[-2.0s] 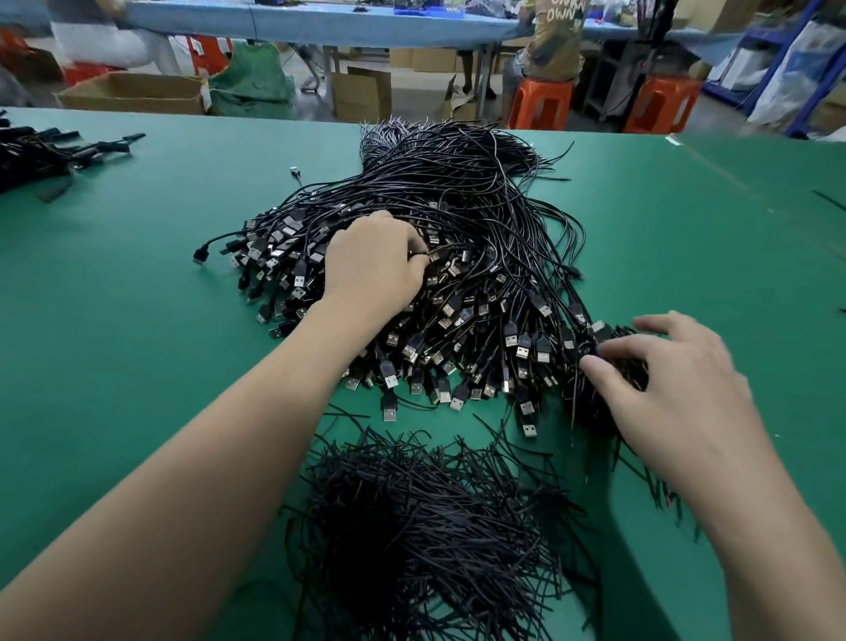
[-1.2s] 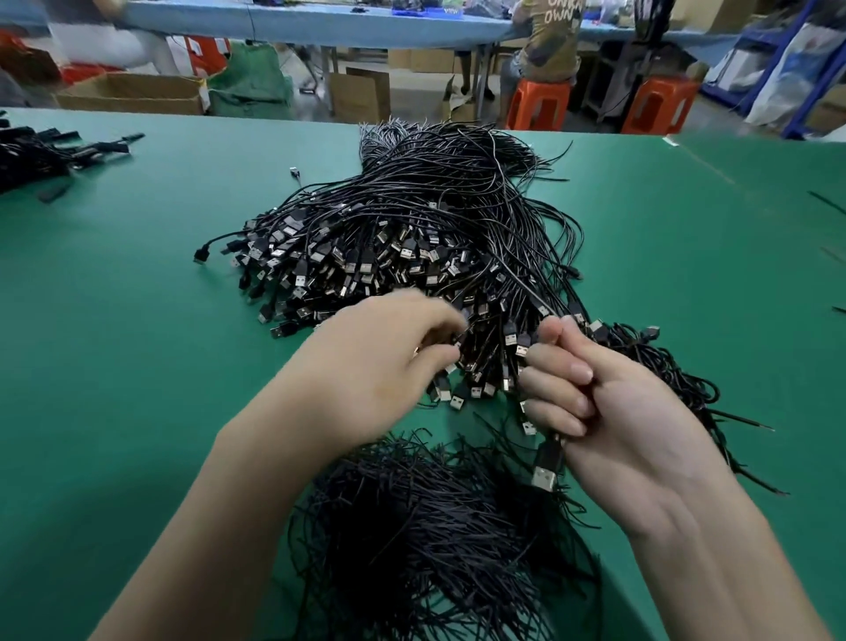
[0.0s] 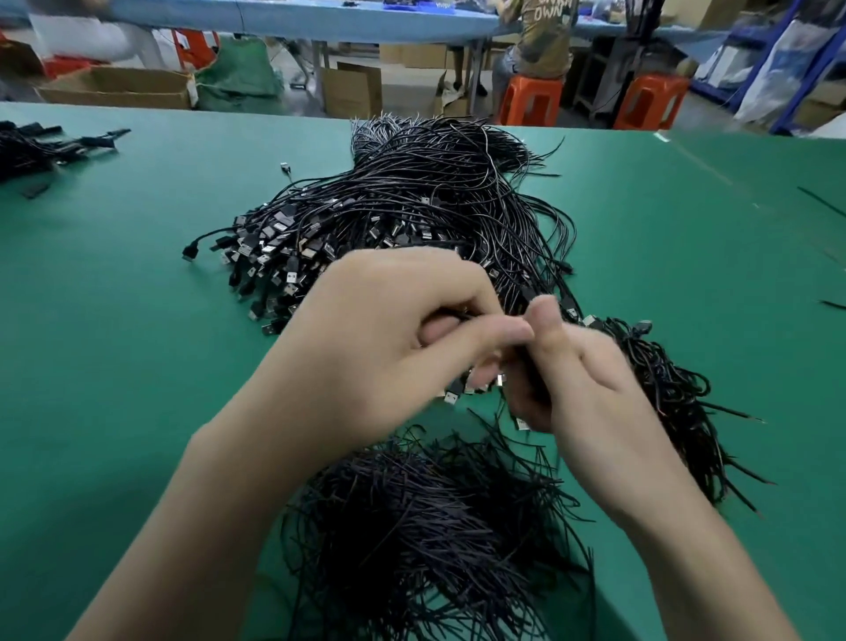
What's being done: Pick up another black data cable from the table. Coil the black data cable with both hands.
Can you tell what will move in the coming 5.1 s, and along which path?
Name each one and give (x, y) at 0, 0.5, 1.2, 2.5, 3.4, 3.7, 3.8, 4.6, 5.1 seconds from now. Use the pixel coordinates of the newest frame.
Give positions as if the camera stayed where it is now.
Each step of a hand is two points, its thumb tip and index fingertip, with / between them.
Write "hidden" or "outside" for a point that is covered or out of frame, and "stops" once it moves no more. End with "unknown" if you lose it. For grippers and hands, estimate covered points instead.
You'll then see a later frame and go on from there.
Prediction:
black USB data cable: (529, 363) (596, 350) (558, 419) (510, 370) (471, 357) (468, 346) (475, 340) (509, 344) (515, 320)
left hand: (520, 321)/(489, 349) (523, 376)/(537, 398) (503, 352)/(525, 400) (505, 344)/(499, 347) (473, 314)/(472, 317) (472, 308)/(469, 313) (477, 310)/(478, 310) (508, 321)/(514, 329) (506, 298)/(511, 285)
right hand: (537, 299)/(491, 392) (615, 272)/(565, 297) (587, 270)/(538, 278) (497, 366)/(469, 406) (476, 334)/(460, 373) (472, 346)/(428, 394) (470, 345)/(446, 398) (526, 305)/(482, 382) (527, 292)/(460, 350)

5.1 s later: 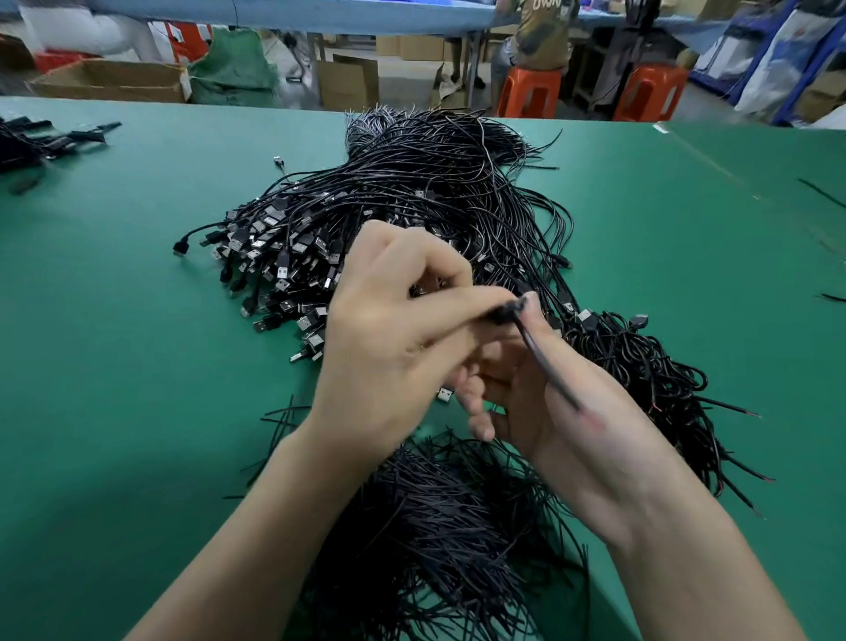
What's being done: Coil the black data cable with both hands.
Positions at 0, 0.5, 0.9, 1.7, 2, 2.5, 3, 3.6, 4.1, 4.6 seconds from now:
black USB data cable: (506, 315) (563, 324) (512, 353) (519, 326) (507, 321) (532, 288) (522, 298) (504, 305) (510, 292) (502, 296)
black twist tie: hidden hidden hidden hidden hidden hidden hidden (477, 328) (494, 314) (518, 331)
left hand: (496, 291)/(502, 278) (460, 306)/(524, 289) (494, 319)/(495, 369) (522, 316)/(543, 287) (489, 306)/(519, 282) (483, 321)/(501, 303) (461, 432)/(457, 430) (470, 348)/(491, 322) (482, 328)/(499, 317) (498, 311)/(492, 327)
right hand: (518, 285)/(450, 345) (572, 281)/(529, 321) (514, 323)/(487, 384) (519, 303)/(518, 375) (510, 329)/(482, 364) (529, 301)/(528, 364) (526, 311)/(534, 372) (508, 316)/(515, 376) (505, 309)/(506, 371) (499, 323)/(506, 387)

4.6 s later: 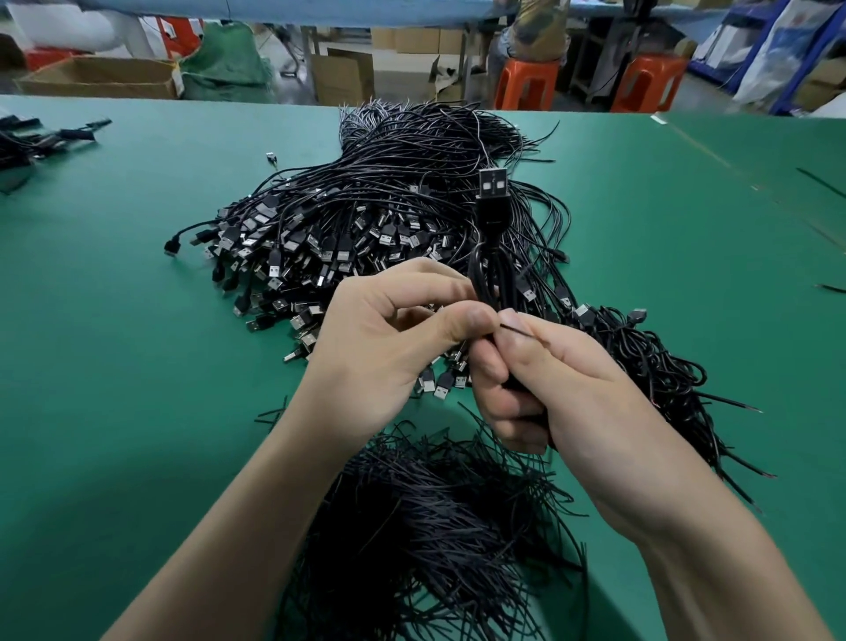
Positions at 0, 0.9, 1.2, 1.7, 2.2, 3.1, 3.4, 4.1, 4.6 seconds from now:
black USB data cable: (496, 293) (466, 301) (466, 318) (501, 291) (504, 325) (519, 298) (512, 319) (502, 300) (499, 327)
black twist tie: (513, 329) (483, 299) (485, 308) (508, 307) (515, 308) (520, 307) (538, 323) (506, 317) (508, 315)
left hand: (491, 309)/(486, 325) (463, 282)/(488, 318) (475, 300)/(460, 352) (488, 307)/(478, 318) (498, 310)/(510, 303) (512, 336)/(484, 247) (490, 324)/(521, 284) (484, 325)/(494, 238) (475, 319)/(510, 342)
right hand: (493, 321)/(500, 387) (476, 327)/(431, 366) (487, 322)/(489, 293) (517, 301)/(520, 324) (524, 302)/(525, 319) (534, 288)/(545, 311) (527, 322)/(529, 313) (510, 316)/(515, 327) (522, 313)/(526, 328)

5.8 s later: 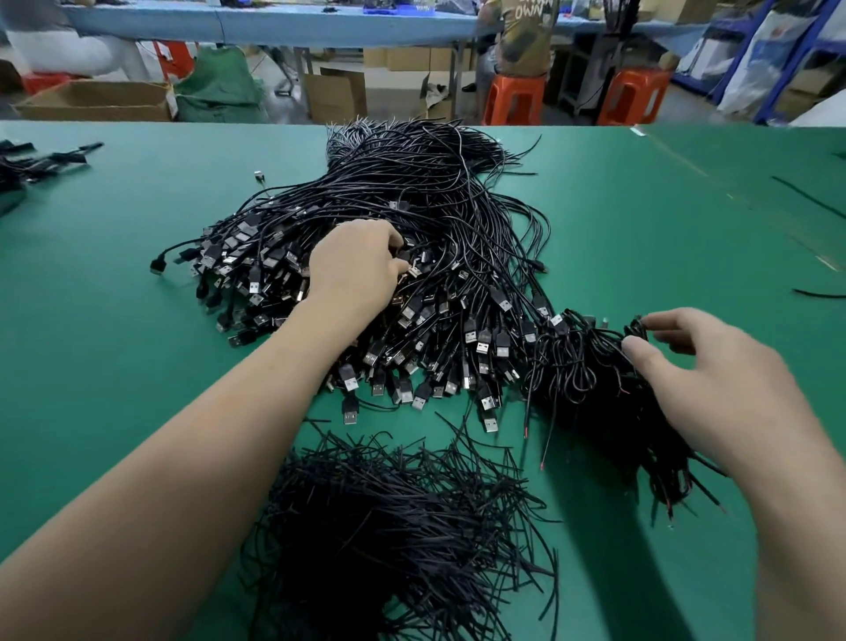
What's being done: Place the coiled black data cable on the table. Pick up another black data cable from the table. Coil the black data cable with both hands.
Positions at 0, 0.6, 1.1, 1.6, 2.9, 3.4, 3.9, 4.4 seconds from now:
black USB data cable: hidden hidden hidden (413, 292) (425, 329) (541, 309) (506, 397) (454, 388)
left hand: (406, 256)/(399, 241) (416, 261)/(404, 268) (394, 260)/(386, 272) (421, 292)/(388, 293) (391, 297)/(433, 323) (502, 367)/(481, 407) (466, 362)/(518, 391) (428, 281)/(436, 311)
right hand: (627, 336)/(637, 319) (489, 333)/(488, 316) (478, 322)/(459, 361) (474, 325)/(450, 360) (433, 328)/(462, 426) (542, 274)/(487, 302) (560, 259)/(501, 252) (434, 344)/(393, 427)

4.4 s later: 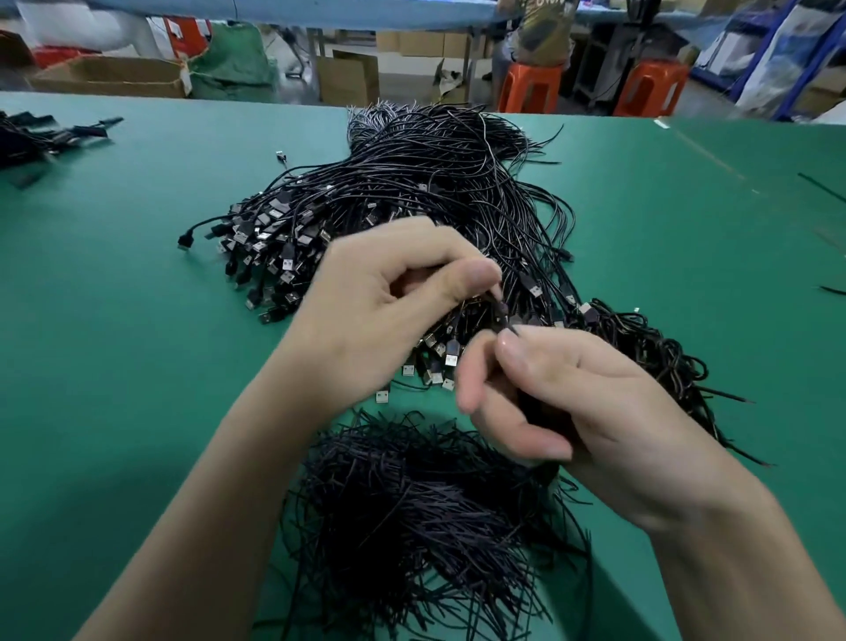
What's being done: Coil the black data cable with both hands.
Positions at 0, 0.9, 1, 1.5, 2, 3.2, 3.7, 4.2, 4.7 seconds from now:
black USB data cable: (518, 363) (509, 359) (503, 352) (498, 362) (465, 326) (490, 305) (416, 372) (441, 384) (503, 302)
left hand: (490, 257)/(495, 287) (491, 311)/(463, 331) (499, 301)/(473, 326) (477, 296)/(468, 311) (459, 260)/(463, 271) (491, 275)/(507, 250) unknown
right hand: (502, 318)/(462, 398) (490, 341)/(456, 390) (484, 345)/(447, 389) (480, 313)/(452, 339) (457, 320)/(418, 364) (494, 291)/(471, 352) (431, 355)/(461, 378) (443, 374)/(479, 396) (509, 294)/(466, 312)

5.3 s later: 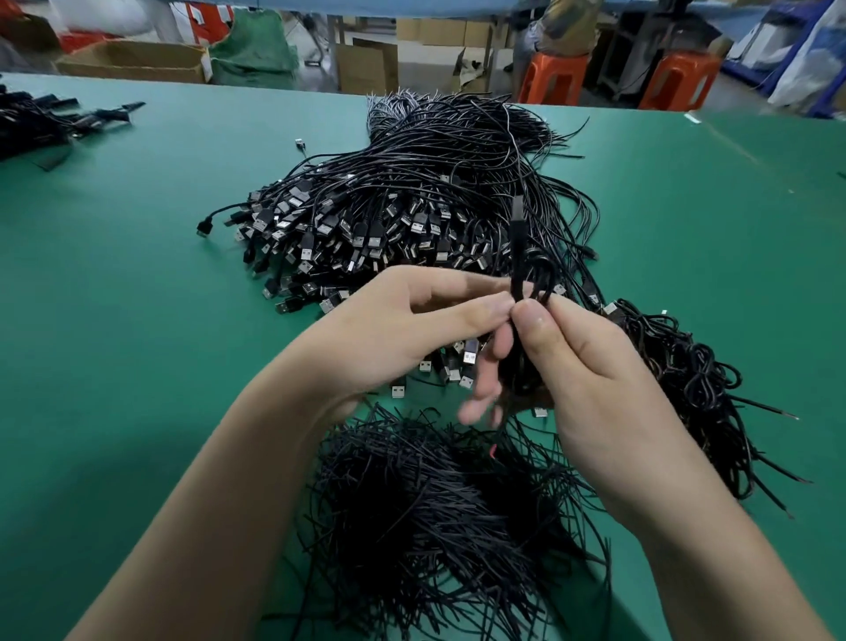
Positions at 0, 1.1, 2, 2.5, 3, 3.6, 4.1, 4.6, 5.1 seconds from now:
black USB data cable: (527, 311) (577, 275) (547, 289) (541, 283) (534, 287) (541, 303) (526, 291) (535, 308) (578, 288)
black twist tie: hidden hidden (463, 326) (514, 299) (523, 303) (556, 313) (544, 291) (546, 303) (584, 301)
left hand: (504, 304)/(504, 341) (516, 324)/(543, 322) (453, 324)/(477, 322) (480, 310)/(515, 291) (511, 308)/(514, 296) (539, 310)/(547, 324) (520, 283)/(517, 318) (543, 310)/(516, 361) (542, 297)/(568, 305)
right hand: (521, 303)/(497, 361) (578, 284)/(562, 341) (542, 295)/(540, 359) (538, 288)/(529, 356) (531, 290)/(520, 357) (534, 314)/(545, 381) (533, 303)/(498, 354) (543, 300)/(554, 312) (587, 282)/(598, 301)

